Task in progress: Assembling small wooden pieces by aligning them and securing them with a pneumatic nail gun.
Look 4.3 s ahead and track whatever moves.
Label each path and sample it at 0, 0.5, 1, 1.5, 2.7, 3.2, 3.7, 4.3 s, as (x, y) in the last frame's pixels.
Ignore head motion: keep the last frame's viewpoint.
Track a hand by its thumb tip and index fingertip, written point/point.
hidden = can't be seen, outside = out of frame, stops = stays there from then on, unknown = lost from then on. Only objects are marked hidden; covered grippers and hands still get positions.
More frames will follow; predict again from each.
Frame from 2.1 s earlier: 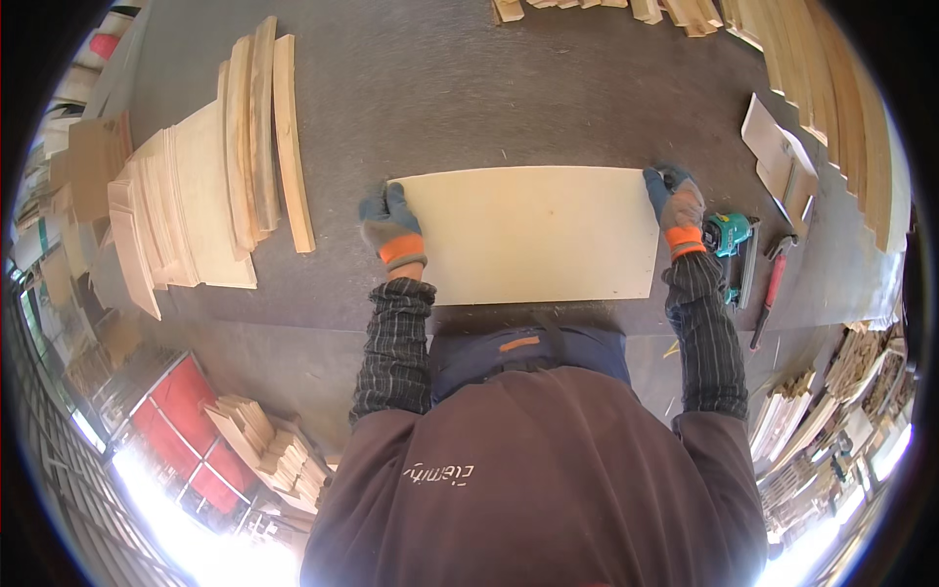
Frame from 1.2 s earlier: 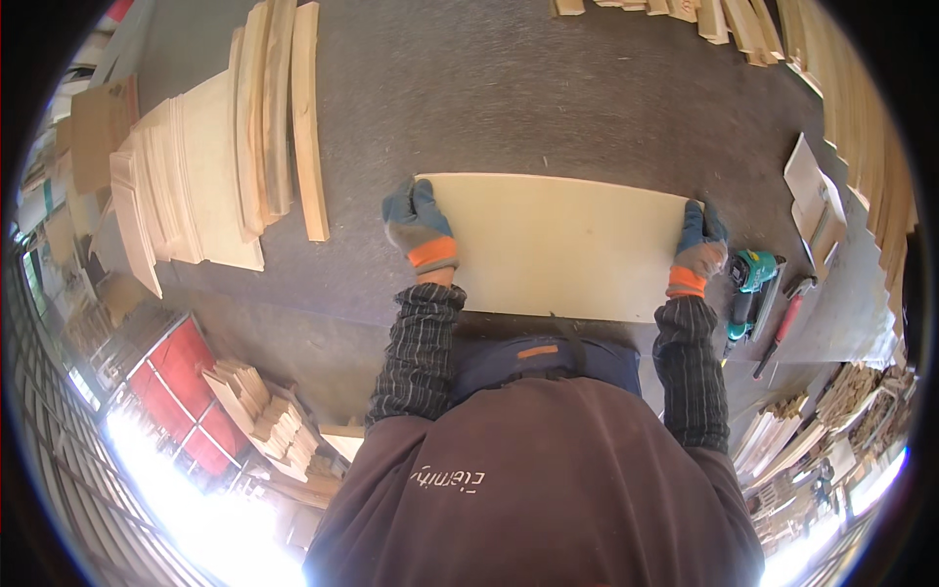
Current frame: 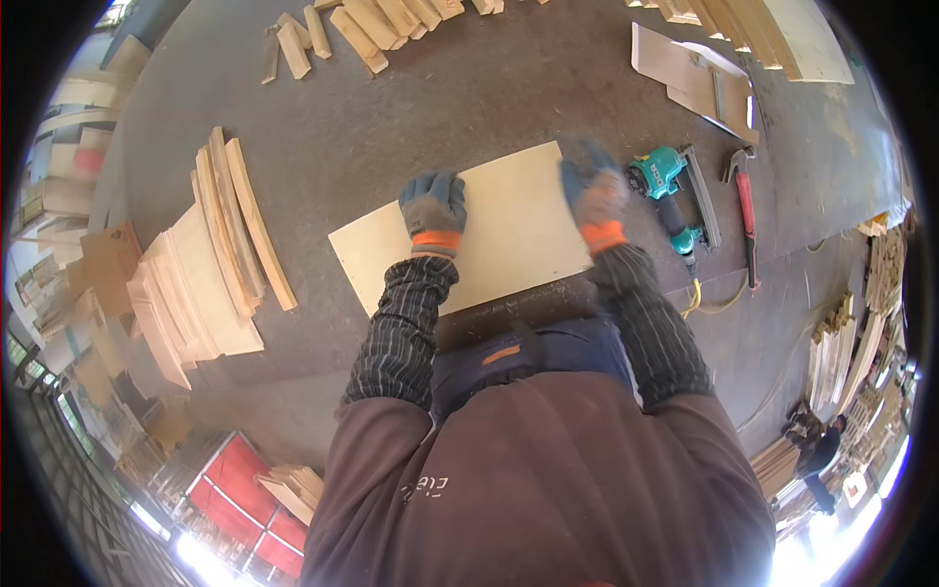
teal pneumatic nail gun: (671, 195) (671, 183) (600, 167) (599, 167) (352, 236) (380, 222) (428, 205) (494, 186)
left hand: (460, 182)/(455, 173) (458, 181)/(452, 176) (460, 180)/(455, 173) (460, 177)/(456, 172) (345, 227)/(339, 221) stops
right hand: (572, 166)/(588, 156) (664, 208)/(679, 178) (605, 199)/(601, 198) (607, 194)/(593, 180) (370, 251)/(381, 247) (401, 240)/(408, 231) (444, 224)/(454, 222) (506, 209)/(508, 205)

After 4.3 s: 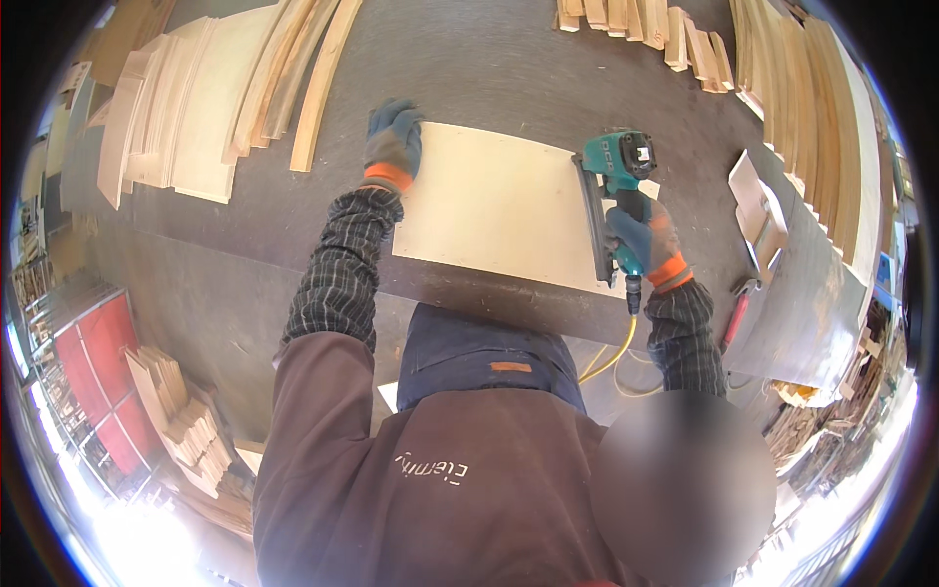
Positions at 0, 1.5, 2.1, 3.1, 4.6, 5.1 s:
teal pneumatic nail gun: (616, 188) (692, 229) (705, 276) stops
red-handled claw hammer: (737, 313) (737, 313) (742, 311) (676, 242) (584, 193) (671, 267)
left hand: (419, 124)/(420, 116) (418, 126)/(410, 117) (570, 190)/(579, 157) (500, 128)/(493, 124) (511, 125)/(507, 119) (417, 179)/(398, 160)
right hand: (614, 213)/(612, 210) (683, 248)/(679, 240) (703, 293)/(724, 281) (665, 277)/(661, 263) (588, 224)/(597, 226) (661, 286)/(671, 287)

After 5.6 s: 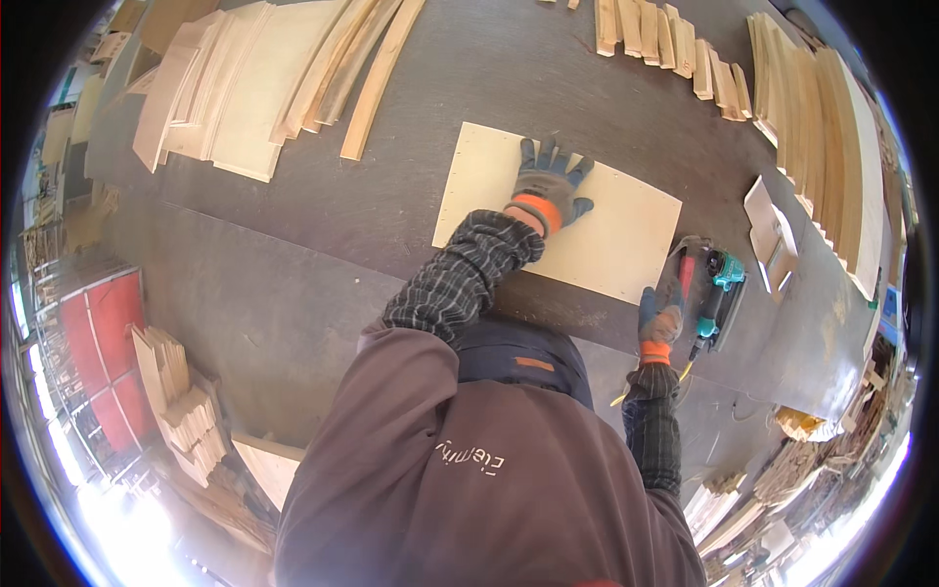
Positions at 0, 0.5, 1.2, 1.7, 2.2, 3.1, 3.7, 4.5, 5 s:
plywood panel with nailed frame: (565, 223) (567, 207) (745, 205) (873, 186) (861, 155) (836, 230) (778, 325) (755, 315) (768, 302)
plain plywood sheet: (264, 95) (264, 95) (264, 95) (264, 95) (264, 95) (264, 96) (256, 80) (477, 131) (500, 152)
stack of framed plywood panels: (819, 147) (819, 147) (819, 147) (819, 147) (819, 147) (819, 147) (788, 168) (781, 186) (791, 179)
left hand: (591, 202)/(588, 159) (484, 183)/(456, 158) (485, 111)/(478, 92) (458, 203)/(459, 193) (367, 197)/(360, 196) (277, 166)/(265, 173) (230, 163)/(234, 156) (388, 213)/(393, 218) (669, 250)/(667, 206)
right hand: (650, 290)/(673, 280) (644, 270)/(662, 272) (787, 361)/(783, 339) (880, 284)/(871, 272) (877, 237)/(868, 239) (789, 343)/(773, 347) (749, 326)/(735, 331) (701, 375)/(683, 371) (719, 363)/(705, 360)

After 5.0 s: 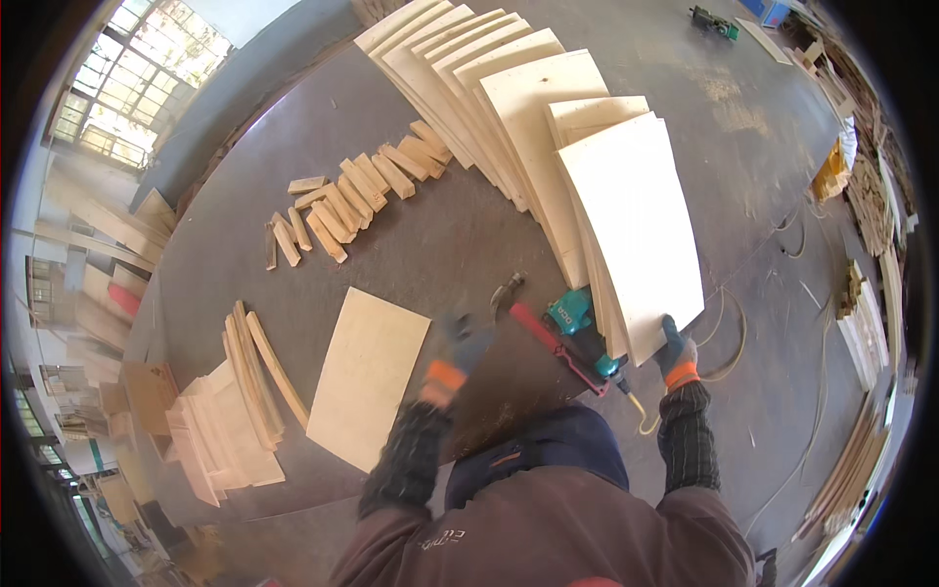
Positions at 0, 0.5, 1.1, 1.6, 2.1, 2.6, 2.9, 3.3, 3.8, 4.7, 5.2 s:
plywood panel with nailed frame: (638, 227) (625, 176) (628, 181) (590, 127) (524, 49) (522, 25) (535, 29) (503, 19) (513, 11) outside outside
stack of framed plywood panels: (521, 139) (524, 125) (512, 118) (482, 112) (472, 96) (538, 104) (551, 103) (511, 80) (512, 62) (476, 61) (476, 61)
left hand: (491, 330)/(466, 302) (622, 244)/(557, 224) (620, 258)/(553, 234) (578, 186)/(536, 186) (471, 61)/(456, 91) (453, 10)/(461, 21) (455, 7)/(463, 13) outside/(429, 5) (442, 6)/(438, 22) (387, 195)/(368, 187) (352, 403)/(328, 398)
right hand: (672, 315)/(665, 323) (667, 276)/(663, 285) (695, 244)/(686, 248) (682, 194)/(674, 194) (608, 50)/(589, 63) outside/(581, 13) (695, 119)/(679, 123) (598, 75)/(589, 80) (570, 53)/(579, 68) (568, 304)/(576, 254) (593, 343)/(600, 302)

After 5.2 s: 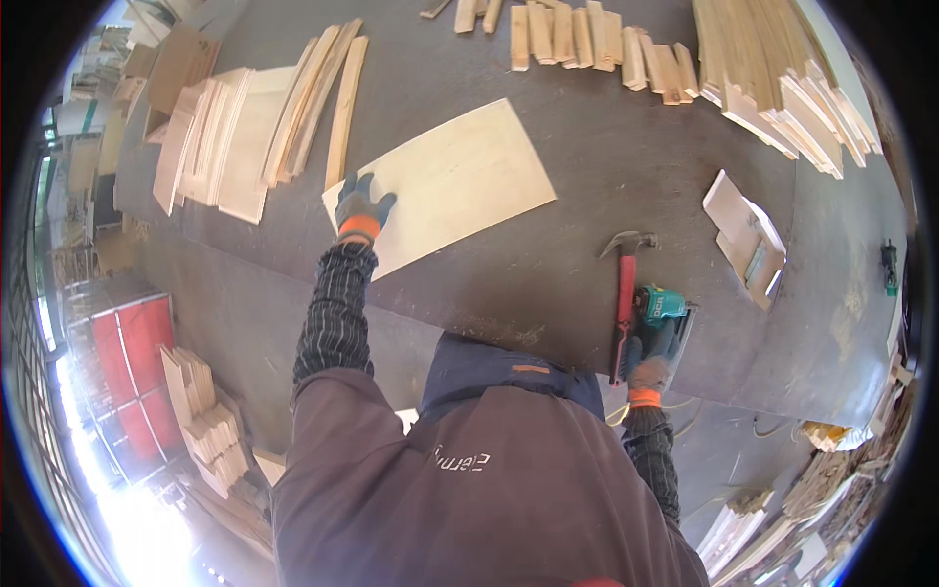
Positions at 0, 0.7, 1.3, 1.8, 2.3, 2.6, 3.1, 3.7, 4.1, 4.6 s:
teal pneumatic nail gun: (659, 320) (706, 339) stops
plain plywood sheet: (445, 183) (459, 189) (456, 224) (554, 214) (555, 160) (492, 179) (495, 196) (489, 193) (488, 196) (498, 194)
long curved wooden strip: (343, 110) (351, 106) (370, 87) (366, 137) (445, 224) (482, 246) (471, 252) (474, 250) hidden hidden
left hand: (393, 195)/(371, 173) (361, 165)/(343, 174) (361, 171)/(351, 166) (344, 189)/(369, 191) (401, 257)/(399, 239) (417, 254)/(411, 222) (393, 246)/(380, 223) (385, 239)/(378, 222) (381, 238)/(377, 225) (388, 234)/(384, 221)
right hand: (639, 340)/(675, 319) (565, 224)/(602, 196) (545, 244)/(562, 242) (673, 316)/(663, 305) (676, 277)/(663, 264) (613, 229)/(606, 231) (605, 261)/(629, 243) (587, 270)/(594, 249) (589, 275)/(591, 256) (601, 266)/(597, 258)

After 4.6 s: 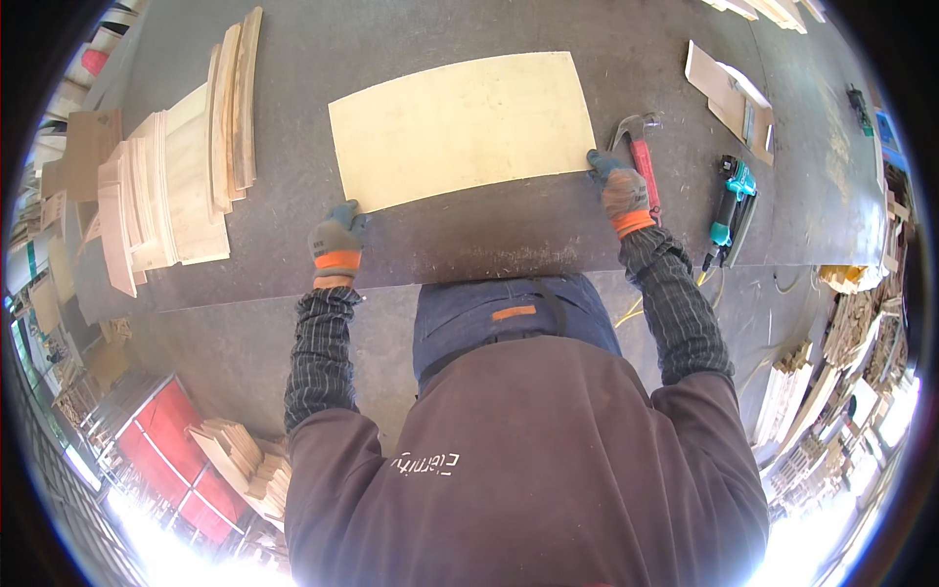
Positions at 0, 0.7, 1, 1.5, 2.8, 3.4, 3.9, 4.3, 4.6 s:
teal pneumatic nail gun: (732, 203) (732, 203) (732, 203) (725, 189) (641, 197) (598, 207) (426, 214) (375, 220) (380, 220)
left hand: (366, 214)/(356, 203) (533, 180)/(531, 163) (532, 181)/(530, 168) (526, 181)/(523, 167) (535, 180)/(529, 168) (367, 219)/(355, 195) (372, 220)/(363, 198) stops
right hand: (597, 161)/(588, 155) (585, 159)/(578, 159) (587, 169)/(583, 157) (702, 212)/(713, 226) (638, 229)/(628, 210) (601, 240)/(588, 206) (453, 245)/(450, 231) (405, 243)/(410, 238) (408, 241)/(413, 237)

